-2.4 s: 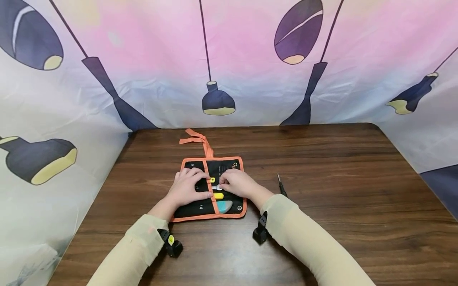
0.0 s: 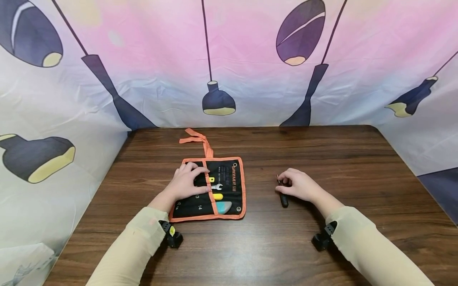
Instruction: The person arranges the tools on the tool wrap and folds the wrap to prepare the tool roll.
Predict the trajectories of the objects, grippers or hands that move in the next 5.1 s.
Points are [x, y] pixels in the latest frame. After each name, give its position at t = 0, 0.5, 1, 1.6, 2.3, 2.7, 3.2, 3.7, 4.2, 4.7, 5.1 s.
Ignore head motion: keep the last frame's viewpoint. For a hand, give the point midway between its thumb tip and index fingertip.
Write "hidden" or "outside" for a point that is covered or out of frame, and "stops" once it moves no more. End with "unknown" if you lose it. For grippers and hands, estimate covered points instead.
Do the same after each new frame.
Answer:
black screwdriver: [283, 193] [284, 192] [282, 186] [282, 187] [273, 179] [263, 174] [256, 171] [246, 170] [240, 171] [235, 171] [231, 171]
right hand: [272, 186] [277, 190] [277, 190] [280, 190] [271, 182] [261, 177] [251, 173] [243, 173] [237, 173] [232, 172] [228, 172]

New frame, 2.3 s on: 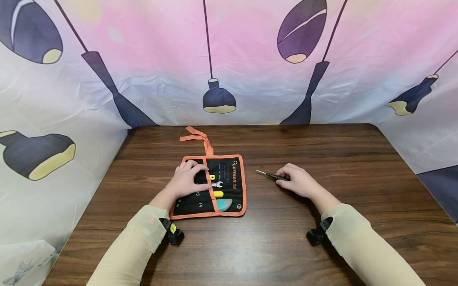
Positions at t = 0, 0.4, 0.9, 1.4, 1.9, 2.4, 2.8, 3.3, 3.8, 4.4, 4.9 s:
black screwdriver: [274, 176] [264, 172] [256, 169] [247, 169] [241, 169] [236, 169] [232, 169] [228, 170] [222, 169] stops
right hand: [271, 180] [261, 175] [252, 171] [243, 171] [238, 171] [232, 170] [229, 170] [223, 170] [216, 171] [223, 170] [227, 170]

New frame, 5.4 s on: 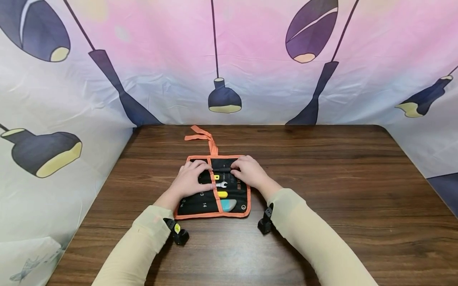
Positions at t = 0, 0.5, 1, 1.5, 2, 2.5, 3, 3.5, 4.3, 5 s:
right hand: [225, 170] [221, 170] [217, 171] stops

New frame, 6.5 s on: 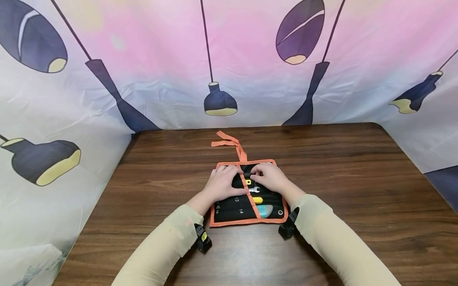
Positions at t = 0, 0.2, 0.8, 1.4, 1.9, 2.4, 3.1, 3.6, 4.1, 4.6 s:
left hand: [241, 182] [243, 183] [245, 184] [245, 184] [240, 181] [232, 187] [228, 196] [226, 200] [225, 209] [228, 218]
right hand: [246, 176] [249, 176] [251, 176] [251, 176] [256, 175] [262, 180] [265, 189] [267, 196] [269, 201] [272, 211]

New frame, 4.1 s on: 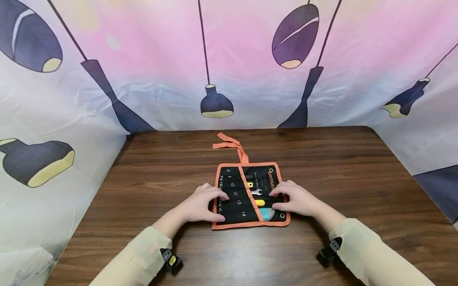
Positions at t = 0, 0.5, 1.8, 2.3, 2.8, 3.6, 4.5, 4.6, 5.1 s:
black tool wrap with orange trim: [250, 195] [250, 195] [250, 195] [249, 192] [249, 188] stops
left hand: [221, 210] [224, 220] [220, 216] [220, 211] [219, 200] [218, 186] [219, 196] stops
right hand: [265, 202] [268, 212] [268, 216] [268, 213] [269, 202] [266, 188] stops

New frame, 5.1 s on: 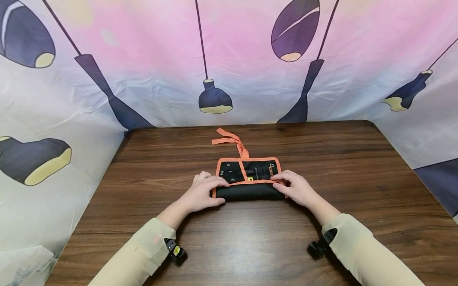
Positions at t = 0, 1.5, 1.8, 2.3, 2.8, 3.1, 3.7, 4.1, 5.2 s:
left hand: [221, 194] [225, 190] [225, 189] [226, 188] [226, 189] [226, 188] [226, 187] stops
right hand: [267, 183] [261, 193] [261, 193] [261, 193] [261, 193] [261, 190] [261, 190] [261, 187] [262, 182]

